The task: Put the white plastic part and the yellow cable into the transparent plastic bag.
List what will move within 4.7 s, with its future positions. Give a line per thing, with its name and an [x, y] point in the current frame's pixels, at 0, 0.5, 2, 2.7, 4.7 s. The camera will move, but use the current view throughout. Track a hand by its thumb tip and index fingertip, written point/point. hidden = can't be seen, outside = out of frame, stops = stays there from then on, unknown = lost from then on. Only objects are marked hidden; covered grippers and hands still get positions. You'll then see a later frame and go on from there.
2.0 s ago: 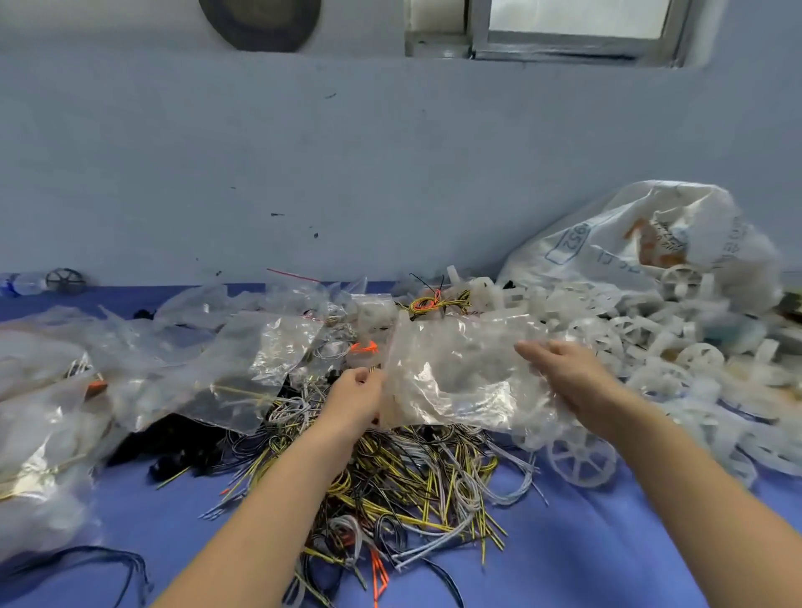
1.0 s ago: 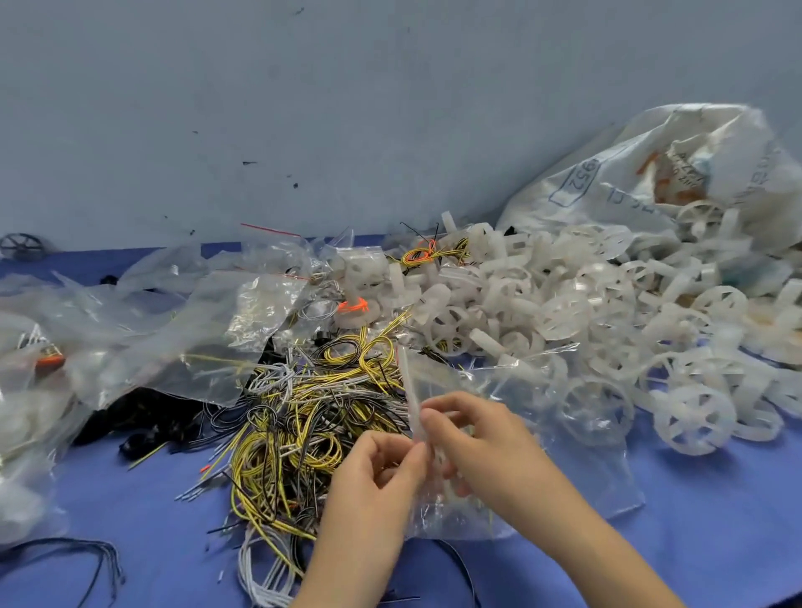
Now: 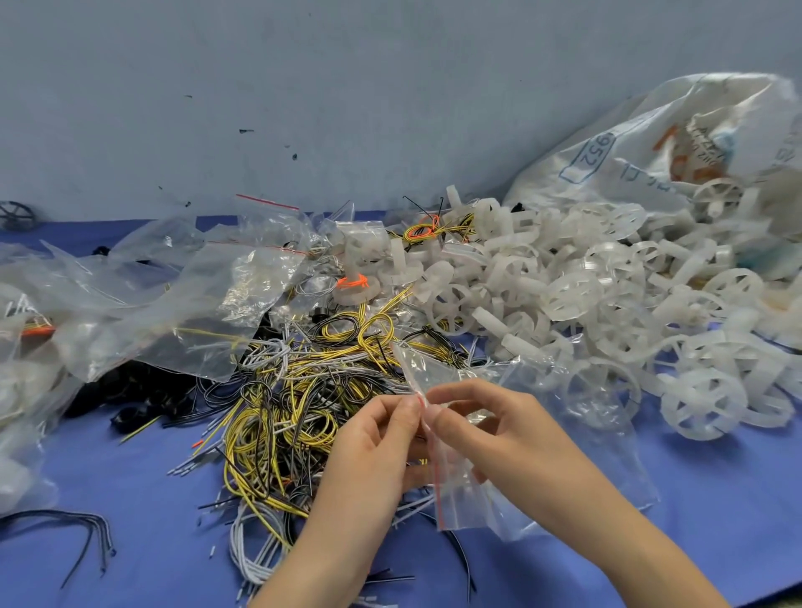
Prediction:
transparent zip bag with red seal: [533, 439] [530, 446] [529, 448] [534, 452] [550, 487]
left hand: [418, 397]/[438, 409] [418, 397]/[447, 413] [423, 401]/[442, 419] [431, 413]/[421, 399] [501, 439]/[505, 429]
right hand: [425, 407]/[420, 398] [421, 432]/[409, 408] [430, 424]/[407, 417] [437, 426]/[439, 431] [485, 368]/[452, 388]

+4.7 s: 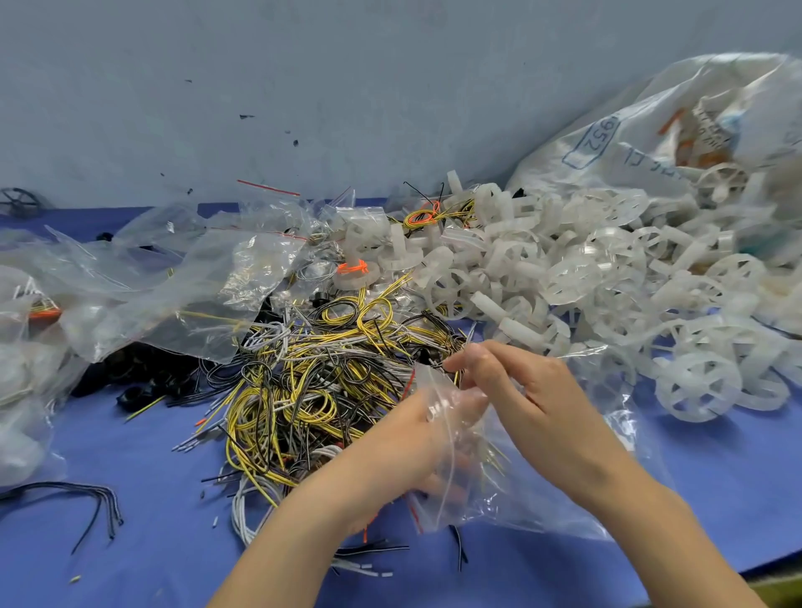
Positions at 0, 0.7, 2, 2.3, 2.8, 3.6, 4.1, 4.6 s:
transparent zip bag with red seal: [533, 451] [524, 463] [511, 470] [511, 470] [511, 470] [511, 470] [507, 483] [524, 479]
coiled yellow cable: [376, 315] [376, 315] [330, 270] [371, 268] [389, 277] [357, 326] [398, 436] hidden
left hand: [494, 418]/[500, 409] [338, 290]/[354, 294] [334, 269]/[325, 206] [344, 250]/[380, 240] [377, 293]/[391, 325] [305, 325]/[326, 341] [351, 411]/[364, 442] [446, 436]/[463, 453]
right hand: [479, 346]/[447, 367] [479, 343]/[464, 366] [370, 276]/[372, 244] [389, 249]/[359, 266] [407, 264]/[375, 271] [458, 295]/[435, 287] [439, 374]/[411, 408] [441, 375]/[423, 394]

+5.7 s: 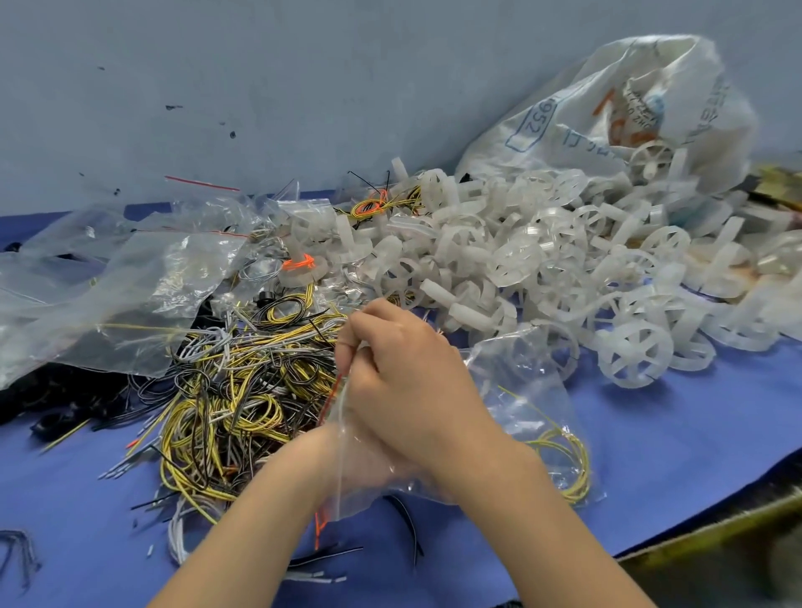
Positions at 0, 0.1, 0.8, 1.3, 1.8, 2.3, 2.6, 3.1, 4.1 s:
transparent zip bag with red seal: [476, 429] [470, 434] [425, 463] stops
coiled black cable: hidden hidden hidden hidden [299, 310] [357, 248] [344, 249] [323, 242] [302, 253]
right hand: [360, 353]/[342, 370] [364, 354]/[348, 371] [392, 350]/[375, 373] [379, 353]/[349, 382] [314, 326]/[310, 280] [403, 245]/[378, 245] [390, 249]/[370, 273] [344, 267]/[316, 291] [336, 272]/[323, 276]

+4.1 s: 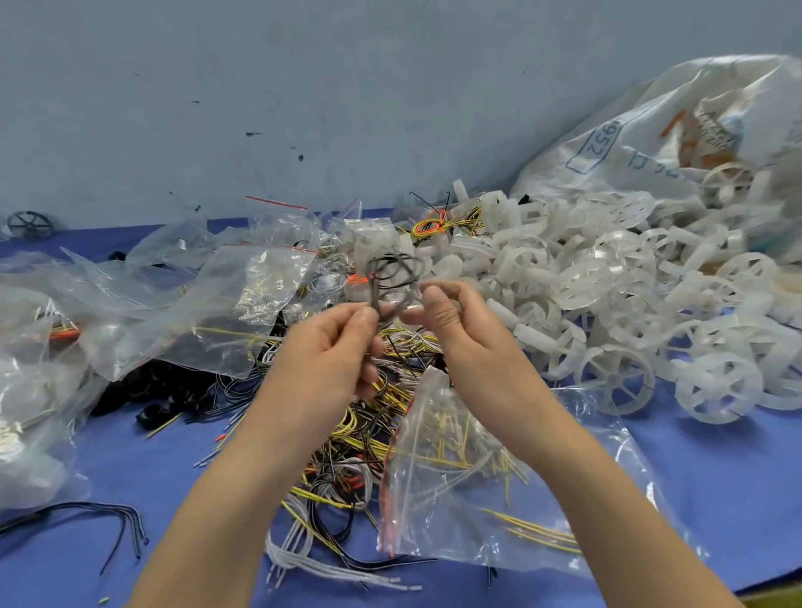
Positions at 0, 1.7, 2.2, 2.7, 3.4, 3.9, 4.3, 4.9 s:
transparent zip bag with red seal: [520, 483] [541, 492] [501, 475] stops
coiled yellow cable: [545, 533] [614, 498] stops
coiled black cable: [392, 273] hidden hidden hidden hidden hidden hidden [559, 440]
orange cable tie loop: [430, 226] [430, 226] [430, 226] [444, 223] [463, 220] [367, 323] [341, 361] [345, 367]
coiled yellow cable: [444, 226] [444, 226] [444, 226] [472, 219] [462, 213] [394, 325] [357, 359] [348, 368]
right hand: [425, 292]/[408, 295] [420, 391]/[411, 424] [463, 320]/[427, 330] [480, 261]/[457, 263] [484, 258]/[457, 260] [468, 287]/[445, 295] [405, 341]/[387, 343] [370, 344]/[367, 350]

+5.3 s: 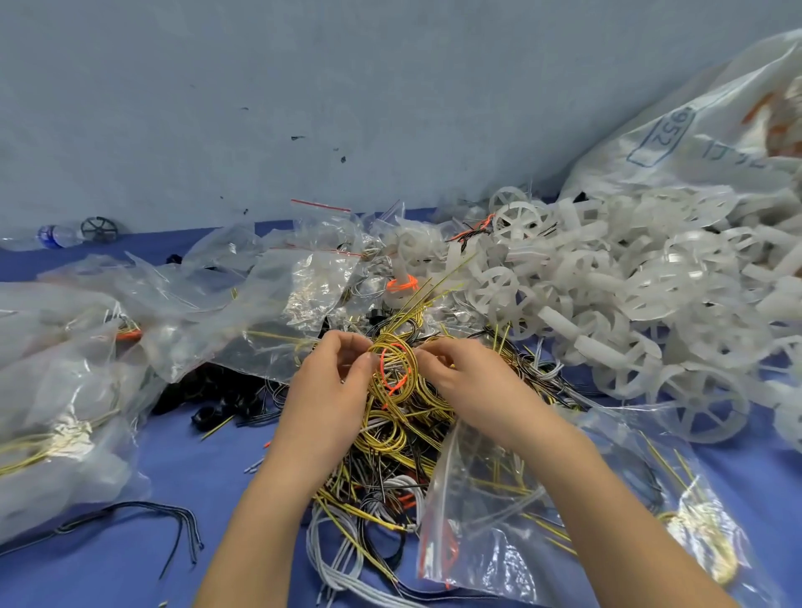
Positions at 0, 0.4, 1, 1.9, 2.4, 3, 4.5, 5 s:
transparent zip bag with red seal: [570, 508] [570, 508] [570, 508] [570, 508] [570, 508] [577, 514] [586, 515] [587, 520]
coiled yellow cable: [695, 542] [695, 542] [695, 542] [695, 542] [695, 542] [599, 551] [619, 558] [616, 561]
orange cable tie loop: [395, 369] [398, 375] [447, 317] [446, 318] [398, 321] [398, 378] [581, 507] [591, 528]
coiled yellow cable: [395, 361] [405, 365] [384, 361] [384, 385] stops
left hand: [376, 351]/[375, 347] [388, 358]/[388, 351] [361, 351]/[364, 339] [417, 330]/[435, 330] [367, 331]/[384, 326] [361, 373]/[377, 360] [495, 432]/[510, 452] [247, 398]/[238, 388]
right hand: [413, 346]/[411, 357] [387, 355]/[401, 365] [468, 300]/[465, 311] [481, 303]/[467, 319] [484, 344]/[447, 342] [469, 410]/[443, 447] [500, 398]/[493, 422] [490, 402]/[462, 448]

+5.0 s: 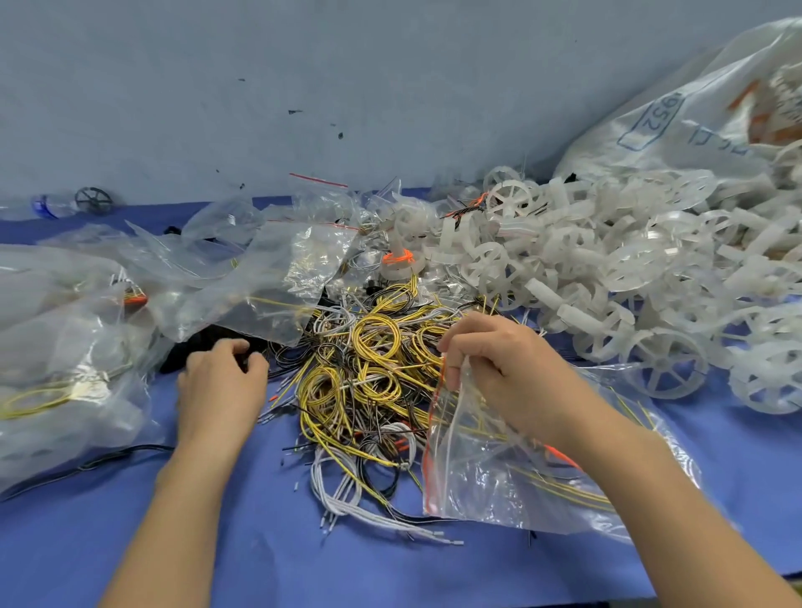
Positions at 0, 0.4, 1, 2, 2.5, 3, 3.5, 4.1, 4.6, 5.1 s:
transparent zip bag with red seal: [558, 454] [566, 457] [575, 454] [574, 432] [574, 436] [576, 445] [567, 444] [554, 449] stops
coiled yellow cable: [583, 495] [661, 480] [682, 479] [603, 493] [595, 491] [579, 490] [582, 493] [642, 490] stops
orange cable tie loop: [560, 456] [575, 425] hidden [555, 437] hidden hidden hidden [572, 440] stops
white plastic wheel part: hidden hidden hidden hidden hidden hidden [663, 366] [664, 337] [663, 327] [559, 298]
left hand: [252, 356]/[243, 348] [260, 366]/[245, 353] [272, 369]/[252, 367] [252, 379]/[250, 365] [368, 329]/[373, 306] [472, 372]/[504, 353] [431, 331]/[457, 318] [480, 305]/[506, 298] [457, 312]/[484, 304] [478, 312]/[480, 298]
right hand: [477, 356]/[451, 393] [439, 392]/[399, 413] [465, 391]/[454, 412] [517, 343]/[514, 373] [515, 342]/[510, 372] [497, 349]/[482, 365] [498, 350]/[480, 373] [619, 314]/[622, 297] [619, 323]/[636, 301] [569, 271]/[560, 252]

